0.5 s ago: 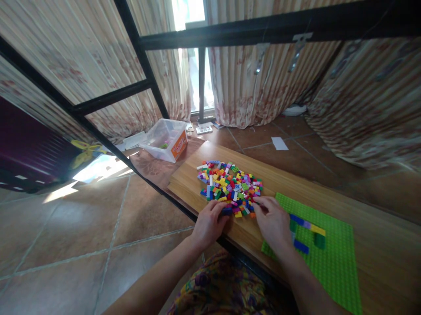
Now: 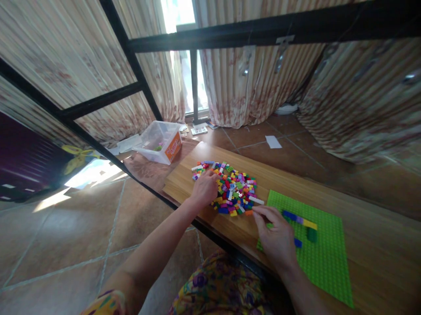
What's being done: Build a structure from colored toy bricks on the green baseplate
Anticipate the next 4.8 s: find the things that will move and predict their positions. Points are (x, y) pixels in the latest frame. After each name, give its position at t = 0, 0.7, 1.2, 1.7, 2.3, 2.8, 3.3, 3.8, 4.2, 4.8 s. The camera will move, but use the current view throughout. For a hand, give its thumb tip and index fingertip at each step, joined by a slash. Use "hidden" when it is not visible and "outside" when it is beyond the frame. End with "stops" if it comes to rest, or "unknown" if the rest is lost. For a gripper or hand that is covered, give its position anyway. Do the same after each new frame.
yellow toy brick: hidden (232, 189) (278, 246) (305, 243) (306, 244) (305, 244) (310, 246) (311, 247) (312, 248) (308, 248)
left hand: (215, 183)/(220, 180) (234, 193)/(232, 192) (247, 206)/(247, 208) (232, 183)/(235, 180) (299, 260)/(308, 246) (297, 255)/(305, 246) (304, 260)/(307, 246) (311, 267)/(314, 251) (311, 270)/(313, 251) (305, 274)/(310, 257)
right hand: (256, 212)/(251, 210) (257, 216)/(253, 209) (289, 252)/(282, 245) (314, 249)/(308, 242) (314, 247)/(307, 242) (313, 247)/(306, 245) (317, 250)/(314, 243) (325, 250)/(318, 253) (319, 249)/(316, 256) (322, 252)/(318, 254)

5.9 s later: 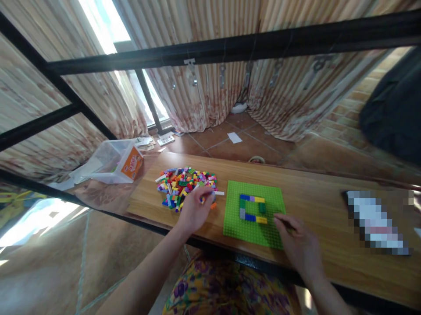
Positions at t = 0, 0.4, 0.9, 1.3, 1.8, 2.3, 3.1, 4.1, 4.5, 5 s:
small light blue toy brick: hidden (253, 220) (273, 216) (266, 214) stops
left hand: (214, 196)/(216, 194) (254, 220)/(254, 219) (247, 221)/(248, 219) (245, 220)/(247, 219) (245, 220)/(247, 221) (245, 219)/(249, 221) (259, 209)/(258, 213) (229, 202)/(235, 207) (230, 214)/(235, 216) (230, 216)/(234, 220)
right hand: (274, 220)/(271, 218) (255, 227)/(252, 217) (275, 218)/(271, 215) (268, 217)/(262, 213) (267, 217)/(262, 213) (270, 214)/(267, 215) (269, 213)/(266, 216) (275, 190)/(271, 196) (280, 170)/(268, 185) (255, 183)/(249, 191)

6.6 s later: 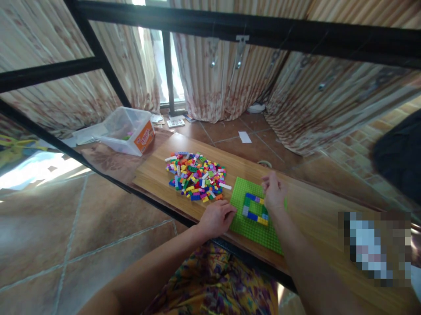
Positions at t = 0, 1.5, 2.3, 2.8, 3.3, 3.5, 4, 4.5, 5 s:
left hand: (234, 213)/(236, 216) (234, 215)/(236, 216) (243, 214)/(243, 204) (231, 221)/(237, 214) (229, 222)/(236, 214) (229, 225)/(237, 216) (232, 230)/(237, 217) (234, 232)/(237, 218) (234, 234)/(240, 217)
right hand: (274, 170)/(264, 180) (283, 165)/(271, 174) (262, 212)/(264, 201) (263, 210)/(263, 199) (264, 209)/(263, 200) (262, 210)/(262, 200) (261, 213)/(263, 202) (264, 217)/(267, 207) (272, 221)/(270, 209)

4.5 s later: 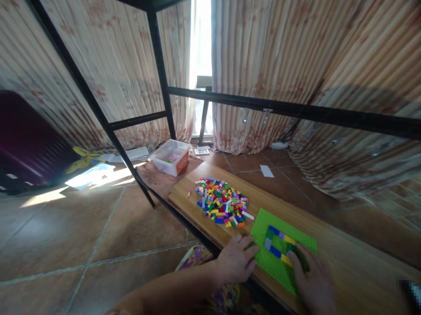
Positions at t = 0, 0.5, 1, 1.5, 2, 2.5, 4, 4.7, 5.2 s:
left hand: (257, 265)/(260, 251) (257, 268)/(263, 250) (262, 268)/(272, 254) (268, 250)/(269, 254) (266, 252)/(270, 254) (267, 252)/(270, 253) (267, 252)/(268, 254) (267, 252)/(269, 254) (265, 251)/(268, 239)
right hand: (291, 258)/(294, 248) (301, 264)/(299, 250) (293, 265)/(294, 248) (294, 265)/(292, 248) (293, 266)/(290, 257) (281, 262)/(279, 257) (279, 261)/(279, 256) (280, 262)/(279, 258) (285, 262)/(284, 257)

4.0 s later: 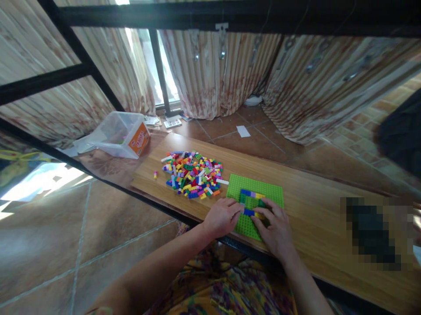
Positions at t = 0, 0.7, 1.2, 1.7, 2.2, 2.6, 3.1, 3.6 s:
left hand: (242, 213)/(243, 214) (241, 213)/(243, 213) (239, 213)/(241, 201) (237, 209)/(241, 204) (237, 209)/(241, 207) (239, 212)/(247, 205) (239, 212)/(247, 206) (237, 211)/(243, 205)
right hand: (253, 216)/(253, 212) (253, 217)/(253, 213) (258, 216)/(257, 212) (256, 216)/(256, 213) (268, 211)/(267, 207) (266, 211)/(266, 207) (266, 211)/(264, 208) (267, 210)/(265, 204)

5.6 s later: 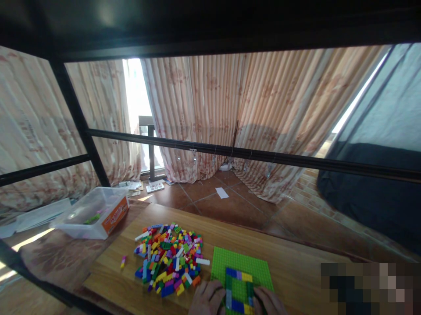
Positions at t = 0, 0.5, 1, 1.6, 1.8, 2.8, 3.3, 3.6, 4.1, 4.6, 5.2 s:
left hand: (220, 304)/(226, 294) (219, 304)/(226, 293) (219, 307)/(227, 294) (225, 310)/(231, 297) (226, 310)/(231, 297) (226, 308)/(231, 294) (226, 312)/(231, 299) (224, 311)/(227, 301) (224, 270)/(229, 274) (228, 275)/(233, 274) (198, 261)/(204, 265)

